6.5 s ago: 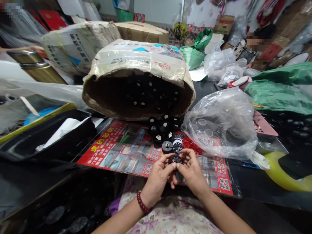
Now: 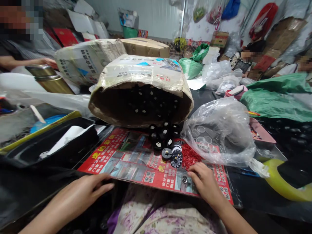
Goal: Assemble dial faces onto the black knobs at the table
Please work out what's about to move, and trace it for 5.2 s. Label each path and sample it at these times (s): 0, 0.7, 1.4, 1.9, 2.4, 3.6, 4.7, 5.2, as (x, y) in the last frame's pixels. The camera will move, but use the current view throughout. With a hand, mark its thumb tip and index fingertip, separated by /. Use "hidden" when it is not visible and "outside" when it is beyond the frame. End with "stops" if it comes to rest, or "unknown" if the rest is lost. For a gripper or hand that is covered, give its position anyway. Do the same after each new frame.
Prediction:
black round knob: (167, 154) (163, 155) (170, 167) (171, 169) (172, 173) (169, 164) (172, 167) (173, 169)
black numbered dial face: (176, 161) (176, 155) (175, 165) (176, 171) (177, 174) (170, 164) (174, 166) (175, 168)
left hand: (123, 172)/(122, 178) (166, 157)/(166, 150) (171, 166)/(174, 166) (176, 173)/(175, 167) (175, 176)/(177, 168) (172, 165)/(173, 161) (176, 169)/(175, 162) (174, 169)/(175, 163)
right hand: (190, 170)/(189, 174) (184, 156)/(176, 153) (175, 164)/(178, 166) (176, 167)/(177, 168) (177, 169)/(177, 166) (192, 161)/(191, 162) (177, 170)/(176, 169) (174, 170)/(180, 164)

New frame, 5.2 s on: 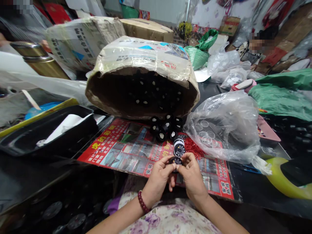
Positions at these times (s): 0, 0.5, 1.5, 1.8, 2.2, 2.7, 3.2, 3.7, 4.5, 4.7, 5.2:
black round knob: (176, 162) (174, 165) (181, 169) (180, 166) (173, 167) (174, 164) (174, 170) (174, 172) hidden hidden hidden
black round knob: (161, 136) (161, 136) (161, 136) (161, 136) (161, 136) (161, 136) (161, 136) (161, 136) (161, 136) (161, 136) (157, 140)
black numbered dial face: (177, 162) (174, 166) (179, 167) (180, 167) (173, 169) (174, 165) (175, 170) hidden hidden hidden hidden
clear round plastic cover: hidden hidden hidden hidden hidden (196, 154) (176, 169) (175, 172) hidden hidden hidden
left hand: (177, 163)/(178, 157) (167, 150)/(178, 157) (183, 163)/(186, 162) (181, 161)/(182, 160) (177, 160)/(176, 162) (165, 146)/(177, 156) (178, 169)/(180, 161) (180, 176)/(183, 166) unknown
right hand: (177, 164)/(183, 158) (189, 163)/(186, 164) (185, 168)/(180, 173) (211, 143)/(206, 141) (207, 141)/(203, 141) (199, 162)/(197, 156) (179, 174)/(177, 159) (179, 173)/(177, 165) (187, 156)/(186, 154) (180, 151)/(182, 149) (186, 145)/(183, 143)

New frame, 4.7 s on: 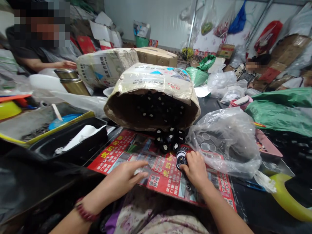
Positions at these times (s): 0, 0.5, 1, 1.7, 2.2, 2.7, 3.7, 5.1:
black round knob: (165, 148) (161, 151) (167, 162) (176, 171) (176, 174) (178, 175) (174, 170) (181, 171)
black numbered dial face: (181, 161) (182, 158) (182, 163) (181, 171) (180, 174) (179, 175) (175, 170) (182, 170)
left hand: (152, 168)/(156, 158) (162, 153)/(162, 150) (167, 155)/(166, 159) (176, 166)/(178, 169) (181, 174)/(180, 170) (177, 174)/(177, 168) (174, 168)/(175, 167) (183, 173)/(182, 166)
right hand: (183, 163)/(185, 161) (189, 156)/(186, 155) (185, 179)/(179, 183) (182, 168)/(182, 170) (181, 171)/(183, 167) (184, 175)/(180, 180) (197, 176)/(195, 180) (184, 174)/(182, 176)

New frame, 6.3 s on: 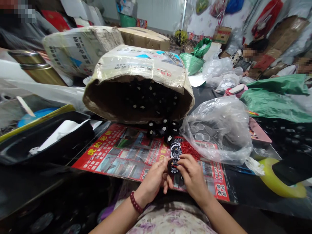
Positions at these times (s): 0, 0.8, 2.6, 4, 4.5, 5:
black round knob: (173, 166) (166, 165) hidden hidden hidden hidden
black round knob: (169, 139) (169, 139) (169, 139) (167, 159) (168, 161) (169, 162)
black numbered dial face: (174, 167) (167, 164) hidden hidden hidden hidden
black numbered dial face: (175, 151) (175, 151) (176, 152) (169, 161) (172, 163) (172, 163)
left hand: (171, 159)/(176, 161) (174, 165)/(170, 163) (153, 152)/(156, 147) (167, 159)/(170, 156) (172, 164)/(172, 158) (170, 166)/(172, 158)
right hand: (181, 165)/(176, 166) (208, 146)/(208, 147) (178, 156)/(179, 153) (171, 158)/(170, 158) (172, 159)/(174, 160) (171, 161)/(172, 163)

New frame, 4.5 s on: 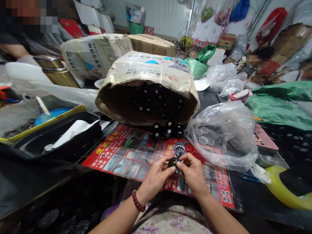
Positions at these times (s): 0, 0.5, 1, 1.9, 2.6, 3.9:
black round knob: (173, 164) (175, 164) (170, 161) (171, 165) (175, 166) (177, 169)
black numbered dial face: (176, 166) (177, 166) (170, 161) (170, 164) (176, 165) hidden
left hand: (177, 166)/(177, 161) (176, 168)/(177, 161) (171, 161)/(169, 159) (171, 163)/(173, 166) (179, 170)/(178, 162) (180, 166)/(181, 166)
right hand: (177, 162)/(179, 163) (176, 163)/(177, 166) (200, 169)/(198, 171) (177, 178)/(178, 179) (181, 170)/(177, 172) (180, 169)/(177, 175)

